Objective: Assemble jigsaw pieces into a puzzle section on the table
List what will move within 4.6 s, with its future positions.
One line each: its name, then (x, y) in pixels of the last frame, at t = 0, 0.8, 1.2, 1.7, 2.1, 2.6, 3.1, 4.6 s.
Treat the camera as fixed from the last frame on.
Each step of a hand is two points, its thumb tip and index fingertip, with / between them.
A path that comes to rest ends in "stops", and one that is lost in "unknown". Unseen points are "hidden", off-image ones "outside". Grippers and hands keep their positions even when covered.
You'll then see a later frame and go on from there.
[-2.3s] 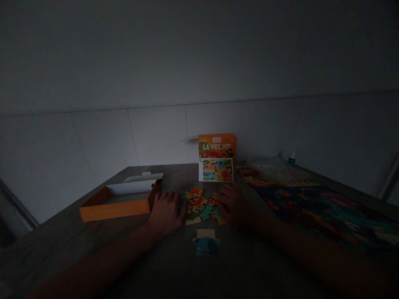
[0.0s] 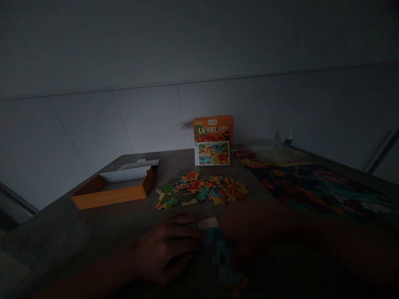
light blue jigsaw piece with small orange tabs: (227, 264) (217, 270) (214, 266) (200, 237) (186, 206) (194, 212) (191, 207) (179, 199)
blue and cream jigsaw piece: (211, 229) (210, 223) (211, 221) (208, 224) (205, 226) stops
left hand: (191, 251)/(210, 250) (188, 245)/(207, 228) (189, 250)/(219, 234) (195, 233)/(197, 241) (187, 208)/(188, 207) (190, 212)/(188, 211) (186, 207)/(184, 202) (180, 206)/(175, 194)
right hand: (230, 268)/(240, 247) (227, 277)/(225, 257) (227, 286)/(213, 248) unknown

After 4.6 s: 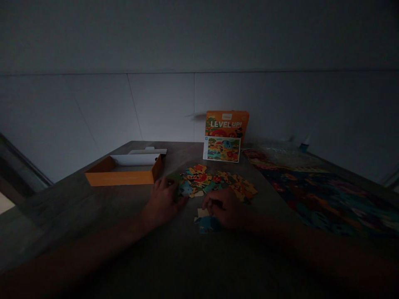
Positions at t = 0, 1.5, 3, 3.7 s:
light blue jigsaw piece with small orange tabs: (185, 189) (221, 253) (205, 254) (204, 253)
left hand: (186, 196)/(181, 185) (201, 239)/(209, 223) (196, 281)/(210, 242) (196, 277)/(209, 244)
right hand: (211, 207)/(204, 212) (221, 238)/(218, 231) (215, 241)/(221, 238) (236, 197)/(236, 187)

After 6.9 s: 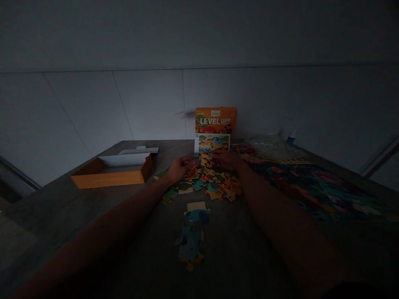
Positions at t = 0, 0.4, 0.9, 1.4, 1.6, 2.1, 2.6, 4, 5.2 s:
orange and red patterned jigsaw piece: (206, 159) (201, 162) (208, 162) (203, 167) (196, 171) (196, 172) (196, 172) (196, 172) hidden
left hand: (199, 162)/(198, 161) (200, 167)/(197, 166) (205, 173)/(201, 175) (202, 164)/(194, 166) (199, 162)/(193, 161) (198, 163)/(195, 164) (198, 164)/(195, 165) (199, 164)/(196, 164) (197, 164)/(196, 161)
right hand: (208, 156)/(211, 157) (201, 159)/(205, 160) (209, 157)/(213, 157) (204, 163)/(208, 162) (209, 167)/(213, 165) (209, 170)/(206, 167) (214, 177)/(218, 171) (208, 155)/(209, 155) unknown

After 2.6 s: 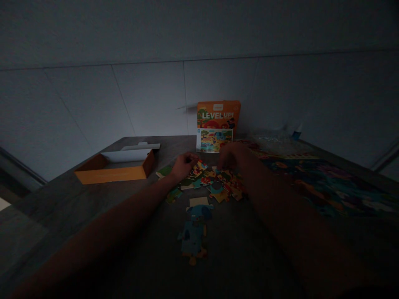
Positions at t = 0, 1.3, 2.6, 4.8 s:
left hand: (200, 160)/(198, 161) (201, 160)/(198, 160) (199, 160)/(198, 157) (211, 183)/(209, 179)
right hand: (217, 173)/(221, 167) (211, 151)/(212, 151) unknown

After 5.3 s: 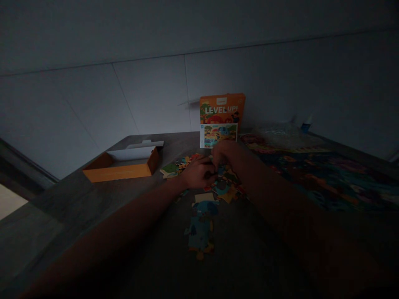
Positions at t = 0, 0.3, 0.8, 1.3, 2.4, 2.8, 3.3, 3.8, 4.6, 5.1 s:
light blue jigsaw piece with small orange tabs: (200, 237) (200, 237) (200, 237) (200, 237) (176, 224) (169, 220) hidden hidden hidden hidden
blue and cream jigsaw piece: (205, 204) (205, 204) (205, 204) (205, 204) (205, 204) (205, 204) (206, 203) (210, 215) stops
blue jigsaw piece with wide orange edge: hidden hidden (207, 145) (203, 150) (223, 203) (214, 230) (214, 231) (209, 251) stops
left hand: (215, 178)/(214, 176) (214, 177)/(212, 177) (202, 150)/(201, 153) (198, 150)/(196, 155) (181, 259)/(198, 260) (174, 208)/(183, 207) (191, 225)/(204, 217) (191, 237)/(208, 234) (189, 238)/(207, 239) (186, 237)/(207, 240)

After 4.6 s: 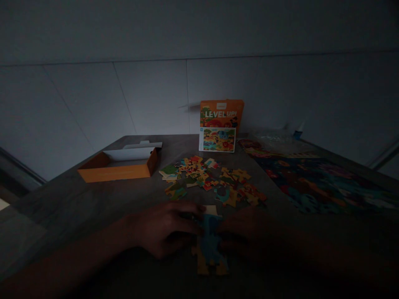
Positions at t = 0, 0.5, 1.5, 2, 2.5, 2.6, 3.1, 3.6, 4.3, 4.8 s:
left hand: (190, 239)/(209, 240) (187, 239)/(209, 241) (185, 240)/(203, 243) (186, 239)/(204, 243) (195, 244)/(212, 240) (196, 244)/(214, 239) (197, 243)/(214, 233) (199, 244)/(212, 239) (191, 241)/(200, 243) (193, 240)/(202, 241)
right hand: (223, 246)/(220, 240) (222, 246)/(220, 240) (222, 246)/(222, 243) (224, 248)/(233, 251) (224, 239)/(222, 242) (224, 238)/(223, 243) (223, 238)/(225, 243) (223, 237)/(222, 241) (227, 237)/(230, 243) (224, 236)/(224, 242)

